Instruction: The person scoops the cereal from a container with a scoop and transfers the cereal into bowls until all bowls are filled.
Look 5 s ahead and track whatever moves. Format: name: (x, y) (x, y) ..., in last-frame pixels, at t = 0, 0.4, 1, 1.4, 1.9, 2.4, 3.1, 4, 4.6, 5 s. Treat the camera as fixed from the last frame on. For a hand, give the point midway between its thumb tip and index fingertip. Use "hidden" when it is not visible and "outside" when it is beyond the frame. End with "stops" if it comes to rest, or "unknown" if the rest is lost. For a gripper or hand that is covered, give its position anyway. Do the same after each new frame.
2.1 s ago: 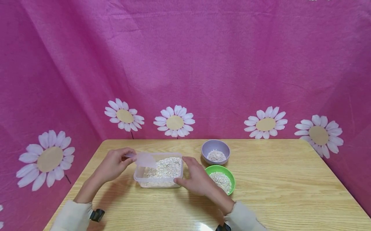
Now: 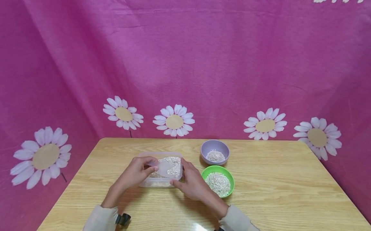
translucent pink plastic scoop: (162, 167) (158, 165) (151, 154) (166, 148) (183, 143) (194, 142) (201, 145) (203, 139) (185, 144) (176, 148)
left hand: (162, 166) (156, 161) (146, 152) (161, 146) (179, 141) (192, 140) (200, 141) (200, 137) (182, 141) (172, 146)
right hand: (179, 166) (180, 165) (189, 156) (205, 151) (220, 148) (223, 150) (223, 153) (223, 152) (223, 150) (210, 154)

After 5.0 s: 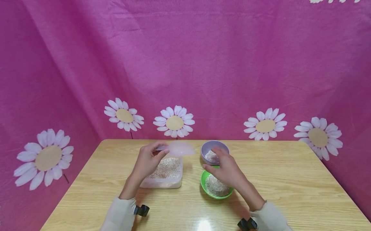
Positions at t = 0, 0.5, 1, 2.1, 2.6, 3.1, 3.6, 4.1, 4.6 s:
translucent pink plastic scoop: (176, 149) (166, 155) (152, 159) (153, 164) (163, 167) (163, 168) (157, 162) (152, 156) (162, 151)
left hand: (172, 147) (163, 153) (149, 157) (153, 162) (163, 165) (163, 166) (152, 160) (148, 154) (158, 149)
right hand: (210, 155) (193, 162) (186, 167) (180, 167) (179, 167) (179, 167) (183, 162) (192, 159) (202, 154)

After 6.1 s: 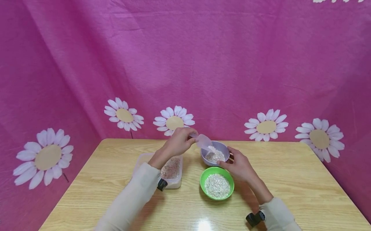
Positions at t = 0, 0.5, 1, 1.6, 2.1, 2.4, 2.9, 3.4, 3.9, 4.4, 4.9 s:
translucent pink plastic scoop: (201, 141) (202, 139) (193, 142) (164, 151) (149, 160) (145, 163) (149, 170) (161, 171) (163, 170) (159, 167) (148, 157)
left hand: (200, 137) (200, 136) (189, 139) (160, 148) (147, 158) (143, 161) (147, 166) (160, 168) (162, 168) (156, 163) (144, 155)
right hand: (223, 153) (222, 153) (225, 150) (205, 153) (186, 163) (180, 167) (179, 168) (179, 167) (178, 168) (181, 165) (182, 165)

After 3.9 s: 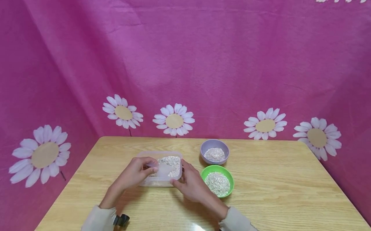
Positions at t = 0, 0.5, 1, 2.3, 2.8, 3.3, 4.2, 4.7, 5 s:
translucent pink plastic scoop: (163, 169) (159, 165) (148, 155) (193, 140) (196, 142) (198, 138) (186, 140) (163, 150) (152, 155)
left hand: (161, 166) (156, 161) (143, 153) (189, 136) (194, 139) (196, 134) (182, 137) (159, 148) (150, 153)
right hand: (178, 166) (181, 164) (182, 163) (221, 148) (224, 151) (224, 152) (226, 149) (210, 154) (197, 157)

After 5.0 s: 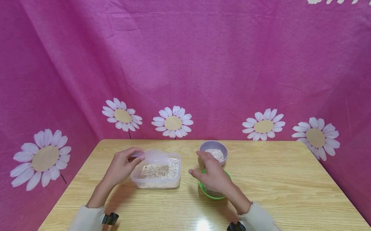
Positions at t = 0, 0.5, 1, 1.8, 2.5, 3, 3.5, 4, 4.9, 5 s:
translucent pink plastic scoop: (151, 157) (143, 160) (148, 161) (164, 167) (156, 165) (147, 154) (161, 149) (182, 142) (199, 143) (199, 142)
left hand: (149, 154) (141, 156) (149, 157) (163, 165) (154, 160) (142, 153) (155, 147) (177, 140) (198, 139) (198, 138)
right hand: (196, 159) (180, 166) (178, 167) (178, 167) (180, 164) (188, 157) (200, 152) (214, 148) (222, 153) (222, 153)

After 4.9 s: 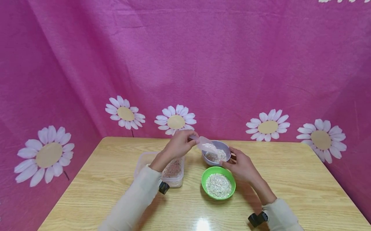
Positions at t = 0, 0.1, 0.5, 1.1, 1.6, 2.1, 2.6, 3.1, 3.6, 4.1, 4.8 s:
translucent pink plastic scoop: (202, 142) (202, 141) (203, 136) (196, 141) (169, 149) (149, 158) (145, 159) (158, 165) (166, 166) (165, 166) (153, 155)
left hand: (201, 139) (201, 137) (201, 132) (192, 137) (165, 147) (148, 156) (145, 156) (158, 161) (165, 164) (163, 164) (149, 153)
right hand: (225, 153) (225, 153) (225, 153) (227, 150) (213, 152) (191, 162) (181, 166) (181, 166) (180, 166) (180, 166) (190, 158)

